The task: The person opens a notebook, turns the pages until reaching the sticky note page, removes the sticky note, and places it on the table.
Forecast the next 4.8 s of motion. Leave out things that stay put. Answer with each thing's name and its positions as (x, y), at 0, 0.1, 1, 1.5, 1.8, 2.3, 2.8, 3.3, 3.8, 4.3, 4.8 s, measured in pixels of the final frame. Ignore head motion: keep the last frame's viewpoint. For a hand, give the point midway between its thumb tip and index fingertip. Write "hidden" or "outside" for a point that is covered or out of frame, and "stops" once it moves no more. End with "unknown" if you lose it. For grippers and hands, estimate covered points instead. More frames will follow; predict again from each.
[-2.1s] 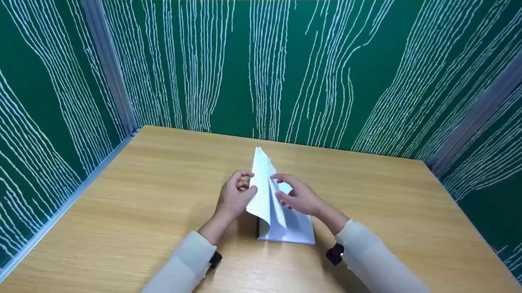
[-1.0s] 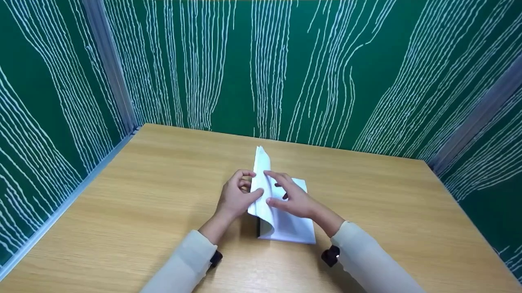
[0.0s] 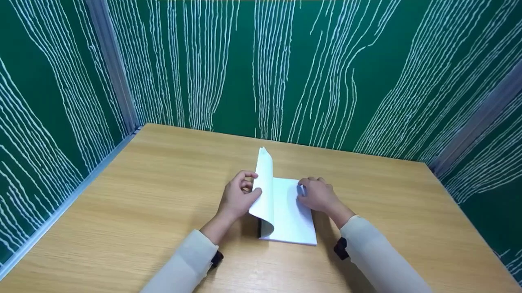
right hand: (308, 189) (309, 190) (311, 190) (309, 190) (309, 189) (316, 182) (312, 179) (311, 175) (300, 179) (289, 183) (283, 180)

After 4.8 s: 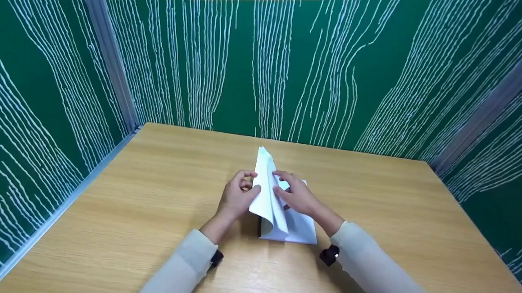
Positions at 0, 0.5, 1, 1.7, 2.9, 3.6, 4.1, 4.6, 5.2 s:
right hand: (283, 179) (278, 178) (277, 179) (291, 181) (306, 185) stops

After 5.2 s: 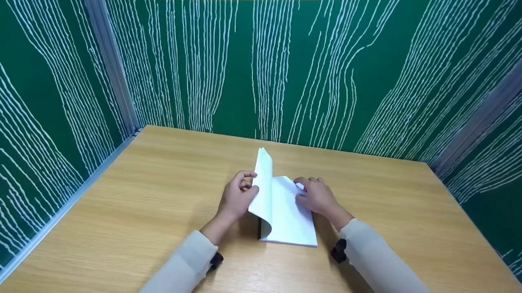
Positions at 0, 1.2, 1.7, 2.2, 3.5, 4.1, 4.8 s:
right hand: (305, 188) (310, 177) (305, 179) (293, 186) (274, 187) (290, 187) (307, 185)

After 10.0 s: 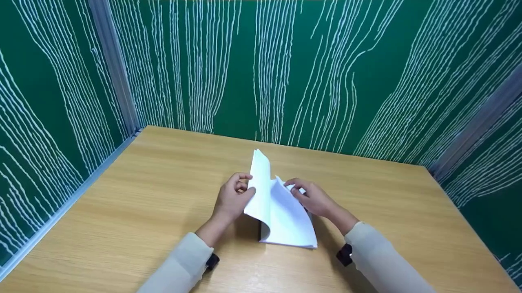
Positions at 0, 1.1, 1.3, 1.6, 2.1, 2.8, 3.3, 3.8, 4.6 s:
right hand: (298, 187) (284, 188) (282, 187) (279, 188) (277, 190) (297, 188) (306, 188) (306, 193) (306, 193)

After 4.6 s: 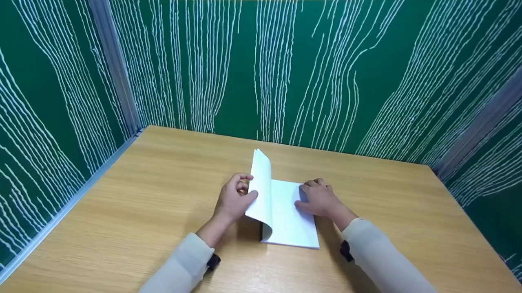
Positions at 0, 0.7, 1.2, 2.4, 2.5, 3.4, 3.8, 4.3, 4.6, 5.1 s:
right hand: (307, 193) (306, 191) (304, 193) (306, 191) (306, 192) (305, 193) (305, 195) (307, 180) (316, 171) (310, 175)

